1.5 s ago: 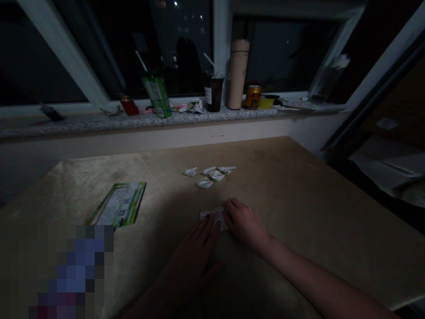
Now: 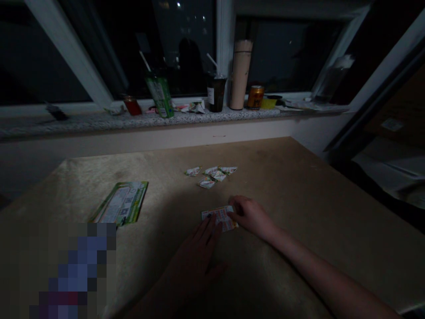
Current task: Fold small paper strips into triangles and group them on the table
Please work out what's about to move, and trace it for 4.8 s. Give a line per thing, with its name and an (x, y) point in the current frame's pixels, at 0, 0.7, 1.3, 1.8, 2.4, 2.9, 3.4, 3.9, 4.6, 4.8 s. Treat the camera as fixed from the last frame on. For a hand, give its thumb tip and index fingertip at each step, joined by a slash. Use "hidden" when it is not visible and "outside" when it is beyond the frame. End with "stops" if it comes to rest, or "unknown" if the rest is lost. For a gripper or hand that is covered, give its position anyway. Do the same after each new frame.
left hand: (223, 265)/(222, 227) (228, 275)/(223, 225) (221, 291)/(218, 235) (223, 292)/(217, 234) (220, 285)/(219, 236) (214, 283)/(213, 236) (208, 273)/(213, 236) (206, 284)/(211, 237) (204, 276)/(209, 235) (205, 267)/(208, 229)
right hand: (232, 214)/(232, 211) (231, 252)/(221, 229) (231, 257)/(221, 233) (230, 265)/(217, 234) (233, 254)/(222, 233) (237, 253)/(224, 232) (240, 246)/(227, 234) (242, 244)/(229, 233) (244, 242)/(231, 234) (244, 244)/(232, 237)

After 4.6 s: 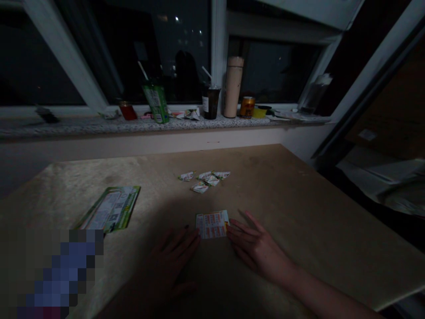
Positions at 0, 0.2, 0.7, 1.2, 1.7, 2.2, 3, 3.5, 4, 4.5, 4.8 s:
left hand: (196, 284)/(202, 240) (198, 274)/(201, 234) (203, 248)/(201, 219) (202, 234)/(204, 214) (208, 245)/(213, 227) (207, 243)/(213, 233) (211, 234)/(212, 233) (210, 229)/(205, 233) (210, 229)/(205, 229) (210, 228)/(204, 234) (206, 228)/(203, 231)
right hand: (236, 247)/(224, 239) (237, 248)/(225, 242) (228, 266)/(217, 258) (220, 253)/(210, 242) (220, 247)/(209, 237) (221, 251)/(211, 234) (221, 229)/(222, 237) (219, 221)/(221, 230) (217, 216)/(219, 225) (216, 216)/(219, 222) (216, 218)/(220, 220)

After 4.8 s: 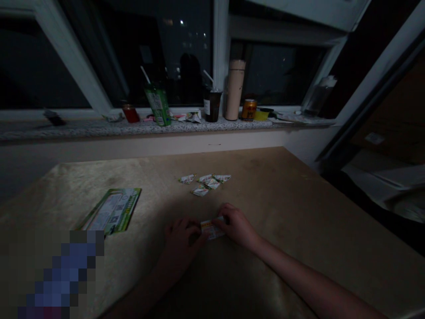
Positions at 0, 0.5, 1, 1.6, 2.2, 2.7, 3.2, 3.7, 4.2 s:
left hand: (205, 232)/(202, 235) (221, 275)/(217, 237) (222, 274)/(218, 237) (221, 278)/(218, 235) (222, 279)/(218, 236) (220, 280)/(219, 236) (214, 280)/(219, 235) (200, 277)/(214, 237) (201, 279)/(215, 238)
right hand: (216, 222)/(220, 224) (215, 223)/(217, 224) (215, 223)/(217, 223) (216, 223)/(219, 219) (217, 221)/(222, 220) (219, 236)/(212, 231) (225, 244)/(214, 233) (225, 242)/(215, 234) (226, 247)/(215, 233)

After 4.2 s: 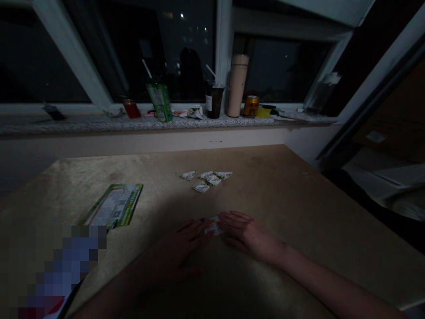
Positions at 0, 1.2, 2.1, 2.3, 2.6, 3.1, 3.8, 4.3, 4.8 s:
left hand: (202, 273)/(216, 233) (204, 276)/(217, 237) (205, 279)/(217, 240) (205, 279)/(216, 238) (206, 280)/(217, 238) (206, 280)/(216, 238) (206, 278)/(217, 238) (211, 276)/(221, 237) (203, 274)/(215, 240)
right hand: (226, 242)/(216, 229) (225, 260)/(215, 233) (229, 253)/(218, 239) (230, 251)/(220, 239) (231, 245)/(221, 237) (232, 241)/(223, 237) stops

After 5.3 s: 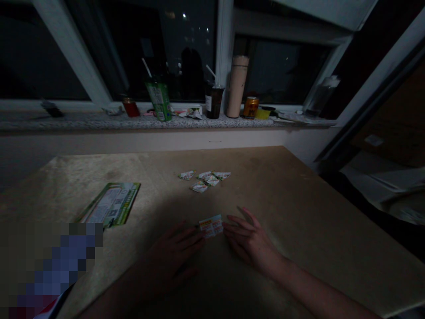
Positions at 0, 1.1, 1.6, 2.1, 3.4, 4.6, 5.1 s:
small printed paper strip: (211, 227) (208, 219) stops
left hand: (196, 268)/(210, 242) (195, 239)/(207, 222) (196, 256)/(211, 246) (195, 241)/(204, 222) (203, 272)/(215, 232) stops
right hand: (231, 239)/(220, 236) (222, 225)/(210, 215) (217, 231)/(210, 229) (220, 234)/(210, 232) (213, 222)/(218, 219) (213, 212)/(216, 213) (213, 213)/(215, 212)

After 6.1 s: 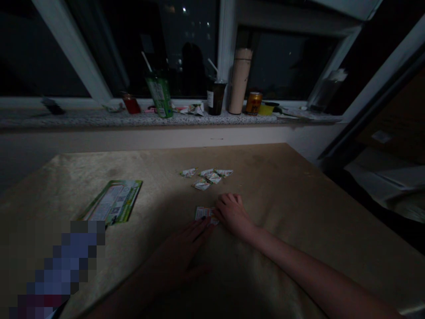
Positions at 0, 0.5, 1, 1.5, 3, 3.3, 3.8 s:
right hand: (214, 211)/(217, 209) (214, 211)/(217, 210) (213, 219)/(220, 212) (215, 226)/(220, 213) (223, 219)/(224, 207) (225, 219)/(225, 206) (228, 216)/(228, 205)

